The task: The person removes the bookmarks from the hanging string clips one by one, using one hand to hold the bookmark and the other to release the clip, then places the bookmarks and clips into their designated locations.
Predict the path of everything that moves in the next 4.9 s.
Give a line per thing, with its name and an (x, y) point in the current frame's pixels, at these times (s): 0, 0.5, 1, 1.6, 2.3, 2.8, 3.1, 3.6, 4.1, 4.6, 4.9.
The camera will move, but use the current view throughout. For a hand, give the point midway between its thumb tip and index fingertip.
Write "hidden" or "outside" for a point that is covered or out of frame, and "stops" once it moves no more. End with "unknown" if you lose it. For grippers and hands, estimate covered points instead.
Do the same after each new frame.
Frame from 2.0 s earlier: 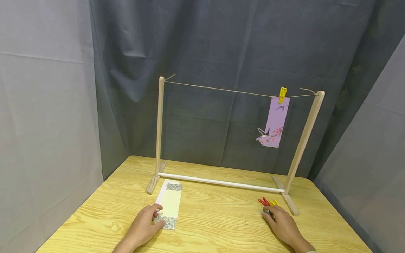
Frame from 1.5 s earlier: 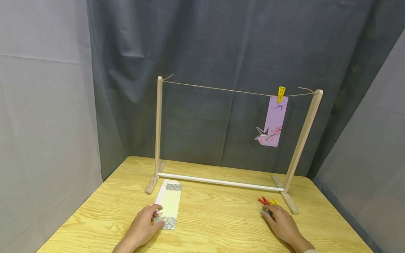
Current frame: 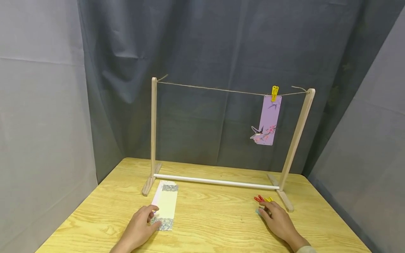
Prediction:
left hand: (168, 214) (170, 214) (168, 212) (175, 205) (185, 184) (190, 174) (196, 170) (202, 167) (209, 163) (215, 158) (220, 153)
right hand: (262, 204) (263, 203) (264, 201) (266, 196) (273, 175) (273, 167) (273, 165) (274, 161) (275, 152) (275, 143) (276, 137)

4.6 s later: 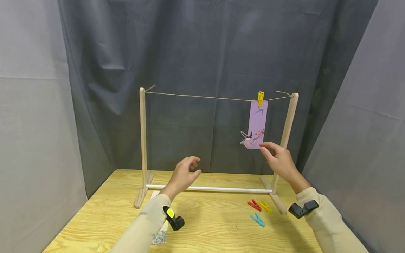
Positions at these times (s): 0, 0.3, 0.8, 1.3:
left hand: (207, 165) (211, 159) (222, 155) (230, 151)
right hand: (264, 146) (264, 141) (266, 132) (267, 121)

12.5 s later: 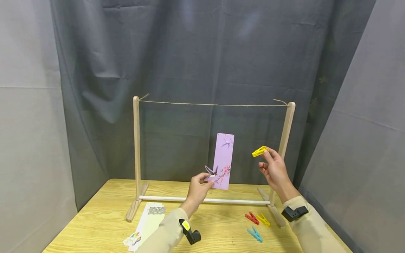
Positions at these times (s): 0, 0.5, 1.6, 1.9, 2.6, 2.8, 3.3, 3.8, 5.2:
purple bookmark with swallows and blossoms: hidden (216, 163) (212, 171) (213, 175) (205, 182) (202, 184) (195, 190) (189, 196) (174, 203)
yellow clothespin: hidden (256, 155) (255, 166) (255, 169) (254, 175) (254, 178) (255, 184) (256, 192) (262, 211)

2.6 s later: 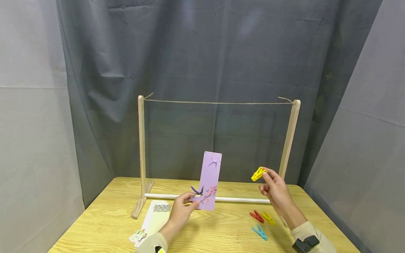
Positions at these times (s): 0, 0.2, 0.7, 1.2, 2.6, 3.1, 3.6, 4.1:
purple bookmark with swallows and blossoms: (209, 181) (206, 182) (199, 189) (194, 194) (179, 201) (172, 201) (167, 209) (161, 220)
yellow clothespin: (259, 174) (258, 176) (260, 182) (260, 191) (266, 209) (267, 211) (269, 215) (268, 218)
left hand: (205, 197) (202, 198) (196, 205) (190, 210) (176, 219) (169, 220) (162, 228) (154, 239)
right hand: (266, 169) (265, 171) (267, 178) (267, 186) (274, 202) (274, 204) (272, 207) (271, 209)

